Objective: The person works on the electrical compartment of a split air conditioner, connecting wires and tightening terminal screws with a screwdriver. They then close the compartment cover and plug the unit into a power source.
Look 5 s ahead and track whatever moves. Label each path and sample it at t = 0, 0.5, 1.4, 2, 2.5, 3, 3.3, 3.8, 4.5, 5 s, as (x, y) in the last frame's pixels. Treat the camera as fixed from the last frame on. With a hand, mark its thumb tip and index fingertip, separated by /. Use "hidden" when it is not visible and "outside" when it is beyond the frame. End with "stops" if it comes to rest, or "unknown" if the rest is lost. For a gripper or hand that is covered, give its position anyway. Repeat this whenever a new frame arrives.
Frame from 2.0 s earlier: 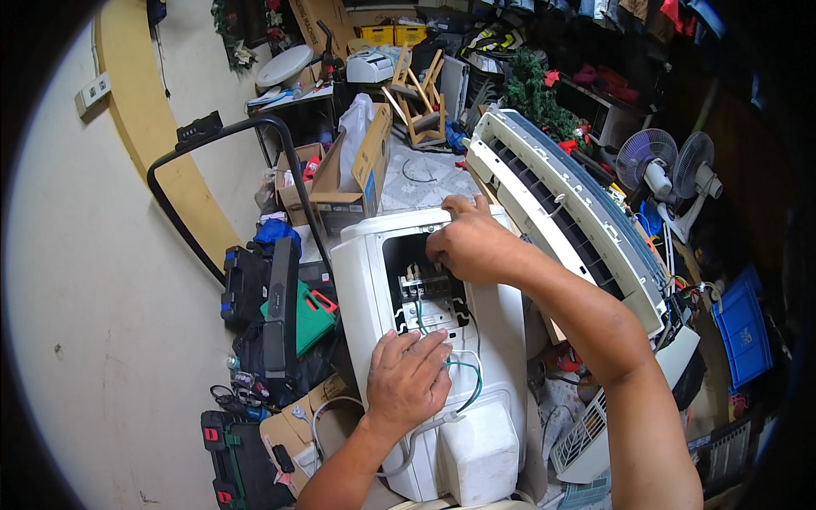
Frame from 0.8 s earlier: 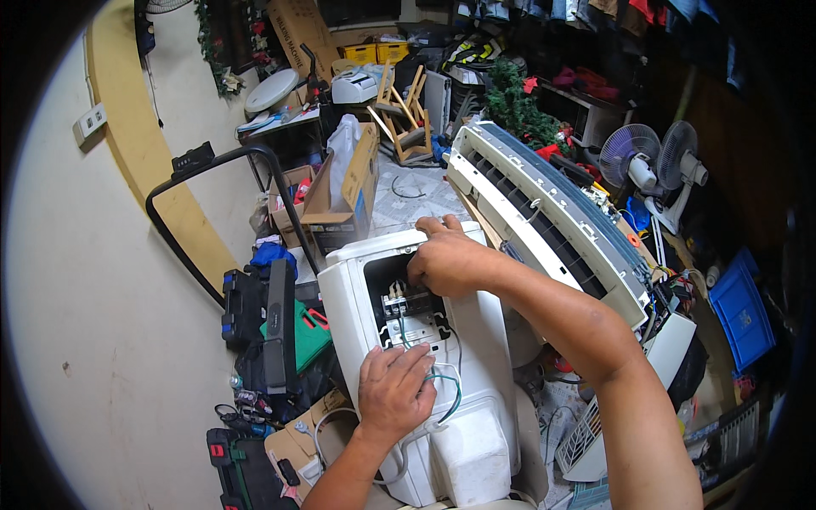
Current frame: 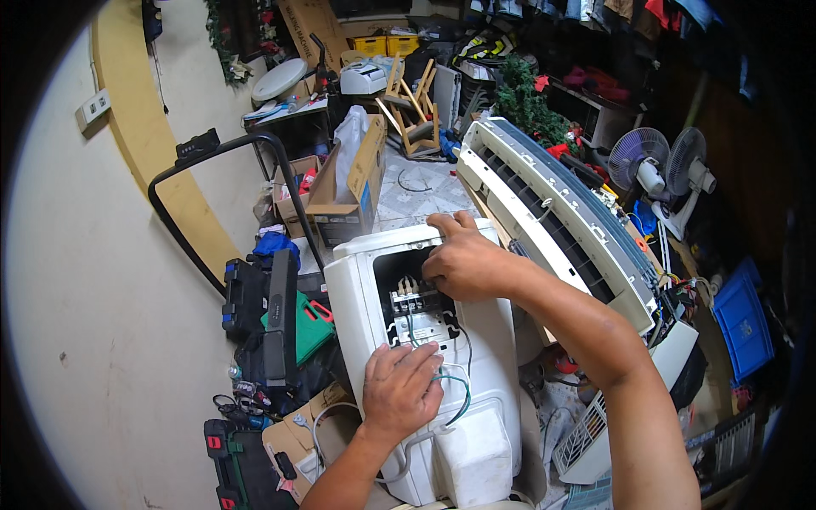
grey power cord with white, black and green wires: (421, 431) (421, 433) (421, 430) (421, 435) (423, 425) (380, 399) (380, 333) (376, 320) (380, 320) (385, 323)
left hand: (430, 382)/(438, 361) (431, 384)/(439, 363) (410, 363)/(377, 337) (422, 385)/(415, 381) (432, 312)/(419, 288) (409, 264)/(404, 263) (408, 263)/(398, 264) (397, 264)/(387, 267) (405, 271)/(395, 268) (409, 275)/(402, 269)
right hand: (446, 280)/(443, 281) (442, 283)/(435, 285) (445, 337)/(434, 331) (445, 360)/(427, 346) (464, 290)/(466, 285) (436, 235)/(434, 218) (434, 238)/(435, 221) (425, 241)/(427, 222) (431, 240)/(431, 221) (433, 241)/(433, 221)

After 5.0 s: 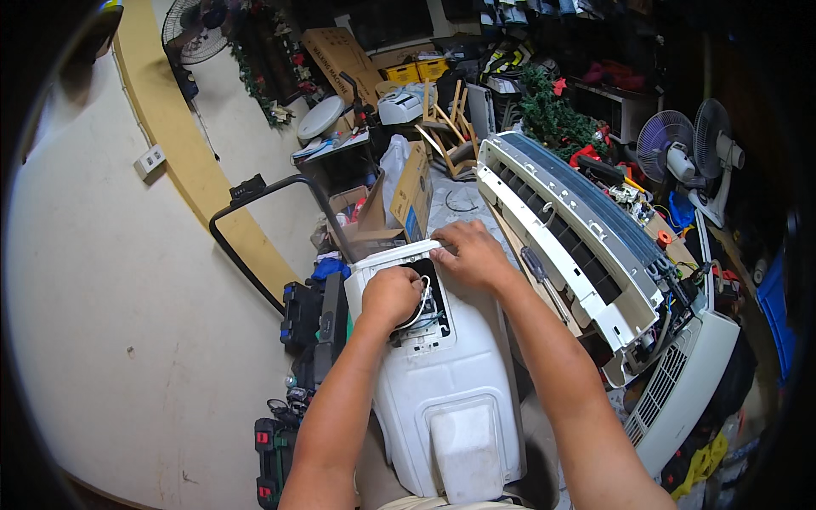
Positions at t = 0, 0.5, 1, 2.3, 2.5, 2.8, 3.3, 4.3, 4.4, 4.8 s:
grey power cord with white, black and green wires: (400, 326) (377, 367) (451, 399) (494, 382) (488, 381) (490, 380) (496, 368) (433, 356) (448, 368) (463, 343)
grey cable with blue, yellow and brown wires: hidden hidden hidden hidden hidden (579, 403) (578, 408) (504, 495) (497, 500) (531, 434)
left hand: (419, 285)/(415, 280) (397, 362)/(392, 353) (453, 423)/(456, 373) (488, 411)/(490, 401) (485, 403)/(484, 396) (492, 401)/(488, 394) (507, 413)/(512, 380) (468, 393)/(446, 360) (481, 419)/(468, 393) (477, 388)/(483, 344)
right hand: (434, 254)/(438, 237) (435, 252)/(438, 236) (443, 300)/(436, 273) (559, 441)/(552, 443) (582, 435)/(581, 433) (570, 392)/(575, 392) (597, 406)/(577, 402) (602, 447)/(602, 466) (616, 440)/(618, 455) (533, 399)/(514, 393)

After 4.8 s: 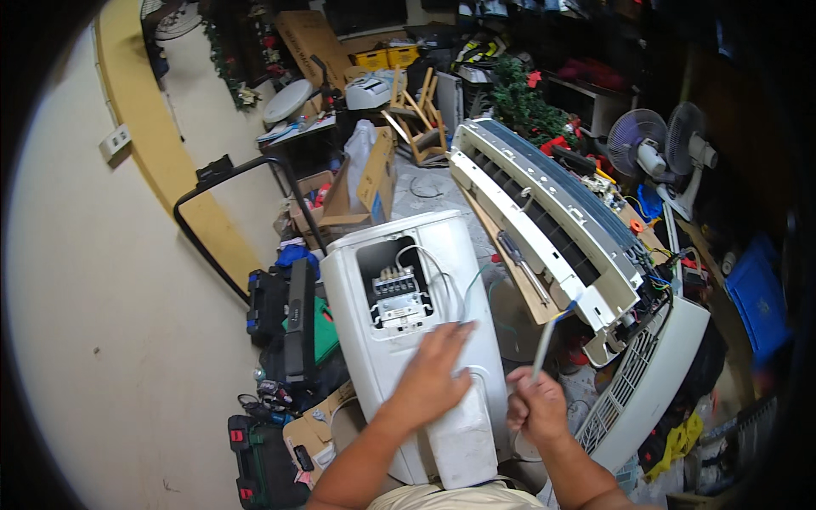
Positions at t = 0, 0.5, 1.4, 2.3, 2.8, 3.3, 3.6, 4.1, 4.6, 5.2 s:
grey power cord with white, black and green wires: (453, 325) (409, 393) stops
grey cable with blue, yellow and brown wires: (523, 414) (479, 416) (457, 412) (457, 424) (464, 420) (457, 431) (462, 441) (463, 433) (466, 432) (454, 438)
left hand: (466, 371)/(471, 326) (424, 309)/(420, 294) (396, 318)/(406, 316) (408, 323)/(411, 331) (400, 318)/(399, 306) (414, 332)/(423, 335) (428, 354)/(431, 356) (424, 327)/(431, 338) (421, 339)/(418, 335) (421, 355)/(424, 358)
right hand: (522, 379)/(501, 375) (429, 366)/(434, 384) (404, 315)/(402, 312) (427, 333)/(430, 319) (433, 311)/(444, 320) (439, 331)/(424, 323) (439, 353)/(446, 343) (452, 329)/(443, 322) (434, 324)/(436, 334) (430, 345)/(431, 336)

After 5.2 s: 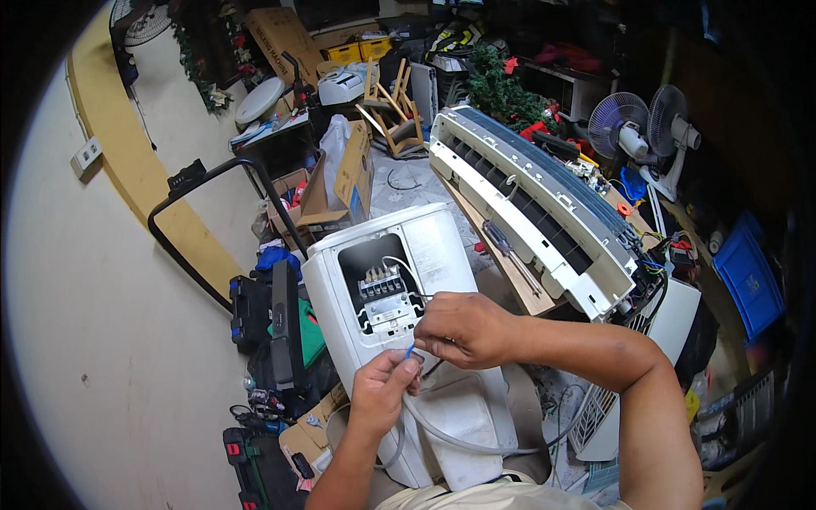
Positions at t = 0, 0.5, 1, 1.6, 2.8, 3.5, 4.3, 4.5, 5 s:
screwdriver with translucent purple handle: (509, 252) (509, 252) (509, 247) (482, 216) (363, 196) (361, 215) (350, 223) (357, 220) (351, 216)
grey cable with blue, yellow and brown wires: (456, 442) (460, 437) (452, 429) (441, 439) (437, 446) (435, 446) (433, 446) stops
left hand: (415, 358)/(418, 361) (411, 349)/(402, 345) (368, 319)/(380, 325) (375, 310)/(382, 325) (378, 312)/(373, 320) (379, 310)/(373, 316) (375, 311)/(370, 316) (375, 309)/(369, 315) (369, 305)/(365, 315)
right hand: (424, 349)/(424, 339) (413, 324)/(422, 330) (488, 234)/(494, 233) (464, 231)/(461, 217) (354, 161)/(359, 142) (352, 182)/(358, 160) (339, 203)/(331, 171) (347, 190)/(346, 170) (344, 187)/(337, 172)

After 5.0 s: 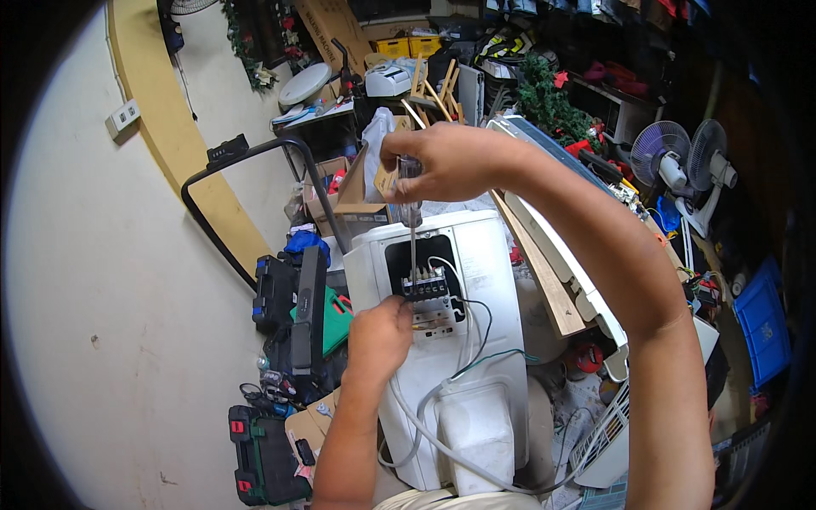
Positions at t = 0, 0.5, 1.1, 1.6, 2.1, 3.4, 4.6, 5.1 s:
right hand: (404, 183)/(397, 167) (395, 195)/(387, 161) (394, 184)/(393, 155) (392, 186)/(392, 156) (399, 182)/(398, 153) (401, 176)/(406, 147) (394, 186)/(393, 154) (375, 183)/(375, 157)

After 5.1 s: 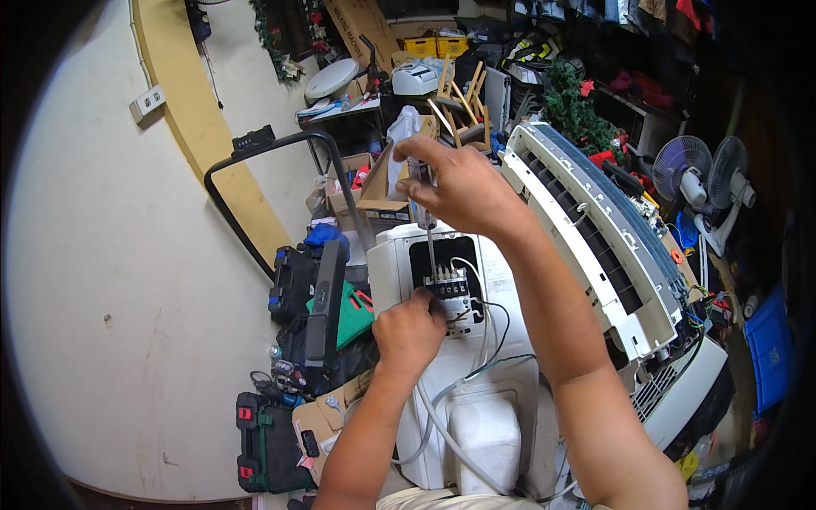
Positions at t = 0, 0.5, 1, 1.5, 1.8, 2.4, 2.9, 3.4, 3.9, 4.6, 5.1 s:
screwdriver with translucent purple handle: (425, 217) (441, 216) hidden hidden hidden hidden hidden (475, 196) (469, 206) (457, 210) (441, 214)
left hand: (433, 303)/(426, 306) (434, 305)/(430, 302) (443, 308)/(443, 302) (441, 302)/(440, 304) (440, 306)/(434, 298) (445, 315)/(437, 304) (449, 330)/(447, 326) (443, 313)/(437, 319) stops
right hand: (404, 182)/(405, 157) (413, 139)/(418, 154) (422, 230)/(429, 217) (444, 288)/(438, 278) (449, 289)/(453, 284) (450, 293)/(457, 292) (450, 307)/(449, 298) (482, 99)/(479, 139) (466, 121)/(468, 155) (439, 129)/(444, 145) (417, 164)/(429, 151)

